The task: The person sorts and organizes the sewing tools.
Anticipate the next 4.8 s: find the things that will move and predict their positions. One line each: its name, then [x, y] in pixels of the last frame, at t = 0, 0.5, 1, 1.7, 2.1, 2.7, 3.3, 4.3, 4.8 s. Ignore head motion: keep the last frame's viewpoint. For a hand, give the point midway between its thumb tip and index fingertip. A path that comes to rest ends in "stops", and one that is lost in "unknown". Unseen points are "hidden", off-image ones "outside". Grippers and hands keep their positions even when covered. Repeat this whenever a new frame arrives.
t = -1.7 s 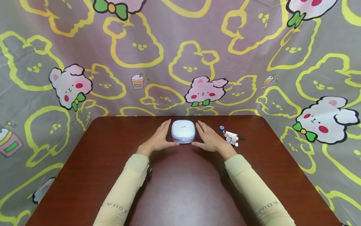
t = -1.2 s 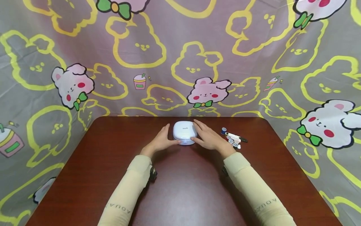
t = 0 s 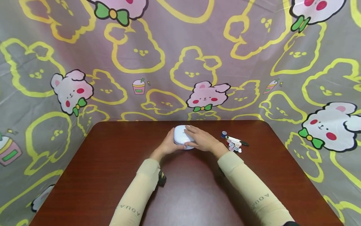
right hand: [185, 138] [185, 138] [185, 138] [184, 138] [185, 138] [184, 136] [184, 134] [184, 130] [185, 128]

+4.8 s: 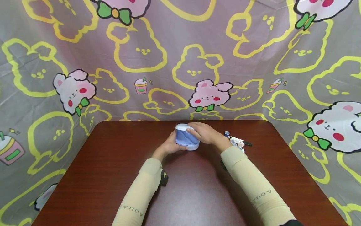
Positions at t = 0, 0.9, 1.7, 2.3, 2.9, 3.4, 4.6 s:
left hand: [185, 138] [184, 141] [184, 143] stops
right hand: [187, 128] [188, 123] [193, 114] [196, 116] [198, 117] [200, 119] [190, 136]

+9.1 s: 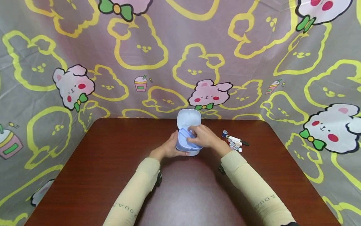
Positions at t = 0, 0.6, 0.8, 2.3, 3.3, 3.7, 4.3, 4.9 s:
periwinkle inner tray: [190, 139] [191, 140] [193, 142] [196, 162] [193, 174] stops
right hand: [187, 135] [189, 137] [190, 138] [191, 159] [188, 172] stops

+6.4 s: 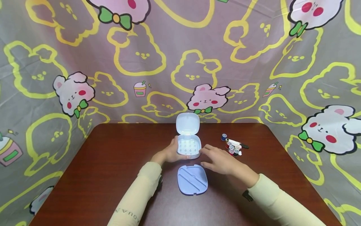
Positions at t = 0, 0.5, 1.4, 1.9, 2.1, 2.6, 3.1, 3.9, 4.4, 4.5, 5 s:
right hand: [200, 159] [208, 157] [218, 152] [224, 151] [226, 150] [231, 150] [237, 153] [237, 154] [235, 156] stops

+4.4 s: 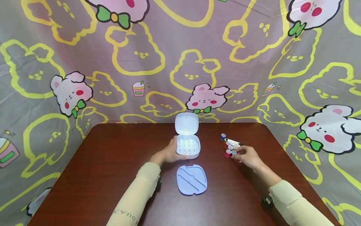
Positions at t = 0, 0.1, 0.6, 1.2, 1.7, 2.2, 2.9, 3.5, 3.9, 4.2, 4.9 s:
black thread spool: [234, 154] [234, 155] [233, 155] [232, 156] [230, 157] [226, 155] [222, 153] [217, 151] [214, 150] [212, 149] [209, 148]
right hand: [234, 155] [234, 156] [232, 155] [233, 156] [230, 156] [226, 155] [222, 152] [217, 151] [214, 150] [212, 149] [209, 148]

